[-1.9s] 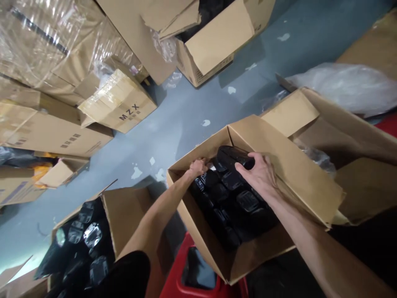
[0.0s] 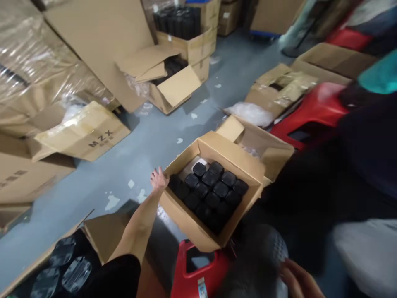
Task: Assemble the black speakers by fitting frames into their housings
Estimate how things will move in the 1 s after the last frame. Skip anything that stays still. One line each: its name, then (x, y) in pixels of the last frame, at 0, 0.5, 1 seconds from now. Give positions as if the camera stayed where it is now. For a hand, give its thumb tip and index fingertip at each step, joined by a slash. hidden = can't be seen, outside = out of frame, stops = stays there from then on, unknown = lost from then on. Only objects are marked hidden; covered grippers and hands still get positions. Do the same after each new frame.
left hand: (168, 175)/(161, 168) (182, 190)/(183, 184) (197, 175)/(195, 170)

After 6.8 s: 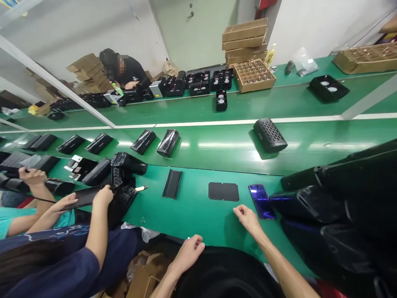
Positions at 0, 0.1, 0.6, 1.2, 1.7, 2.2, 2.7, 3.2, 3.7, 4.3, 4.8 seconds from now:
curved black grille frame: (172, 184) (172, 184) (172, 184) (198, 201) (219, 223) (226, 228) (223, 229) (223, 230) (223, 230) (222, 227) (221, 226)
left hand: (202, 244)/(203, 244) (198, 231)/(200, 231) (165, 191)/(167, 190) (178, 192)/(188, 199) (200, 211)/(206, 211) (205, 219)/(209, 214) (204, 222)/(208, 214) (204, 227)/(209, 214) (202, 225)/(208, 214) (204, 220)/(210, 212) (202, 222)/(209, 211)
right hand: (230, 210)/(231, 206) (227, 207)/(229, 204) (189, 197)/(192, 200) (209, 194)/(209, 194) (237, 214)/(235, 212) (244, 220)/(243, 217) (241, 223)/(239, 218) (243, 224)/(241, 218) (243, 225)/(241, 219) (239, 221)/(237, 219) (239, 220)/(238, 220)

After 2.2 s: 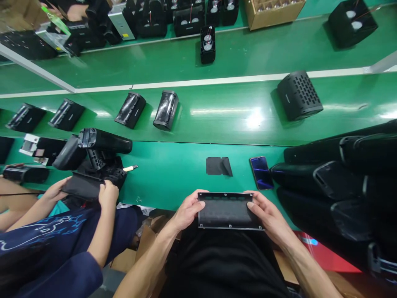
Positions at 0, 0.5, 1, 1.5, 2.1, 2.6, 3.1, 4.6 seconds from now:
curved black grille frame: (228, 210) (225, 211) (225, 212) (224, 211) (224, 208) stops
left hand: (205, 203)/(208, 195) (203, 204)/(206, 193) (203, 209)/(207, 195) (201, 206)/(207, 193) (203, 201)/(208, 191) (200, 204)/(207, 190) (200, 203)/(207, 190) (197, 205)/(204, 188)

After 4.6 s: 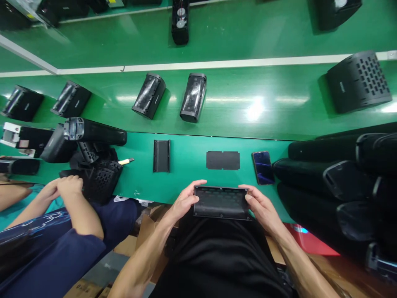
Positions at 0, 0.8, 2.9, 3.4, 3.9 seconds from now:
curved black grille frame: (221, 203) (221, 201) (169, 171) (173, 182) (187, 185)
black speaker housing: (194, 98) (194, 98) (187, 97) (207, 133) (240, 193)
left hand: (196, 200)/(204, 183) (198, 199)/(206, 181) (149, 169)/(172, 157) (155, 174)/(189, 163) (165, 175)/(198, 168)
right hand: (245, 194)/(239, 187) (243, 193)/(238, 186) (199, 101)/(209, 97) unknown

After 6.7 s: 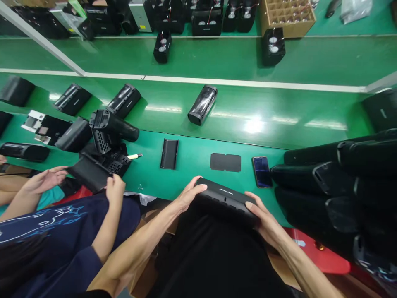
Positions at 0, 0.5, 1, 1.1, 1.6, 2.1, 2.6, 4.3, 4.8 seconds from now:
curved black grille frame: (222, 210) (224, 203) (223, 173) (226, 180) (236, 206) (233, 207) (231, 199) (268, 107) (289, 105)
black speaker housing: (225, 200) (224, 203) (220, 175) (222, 186) (238, 195) (234, 198) (234, 189) (266, 113) (286, 106)
right hand: (247, 200)/(245, 193) (241, 194)/(242, 196) unknown

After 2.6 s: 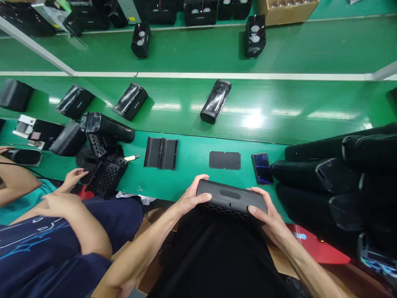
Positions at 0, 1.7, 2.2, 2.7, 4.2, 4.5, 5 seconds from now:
curved black grille frame: (228, 212) (268, 102) (290, 100) stops
black speaker housing: (231, 201) (265, 109) (286, 102) stops
curved black grille frame: (169, 154) (169, 154) (169, 154) (211, 158) (230, 196) (232, 197) (231, 199)
left hand: (211, 196)/(209, 179) (160, 153)/(162, 155) (171, 142)/(173, 142) (190, 156)/(191, 156) (206, 184)/(204, 185) stops
right hand: (251, 205)/(253, 190) (265, 122)/(270, 124) (236, 172)/(236, 173) (227, 164)/(223, 163) (254, 196)/(251, 209) (254, 195)/(254, 210) (253, 190)/(247, 195)

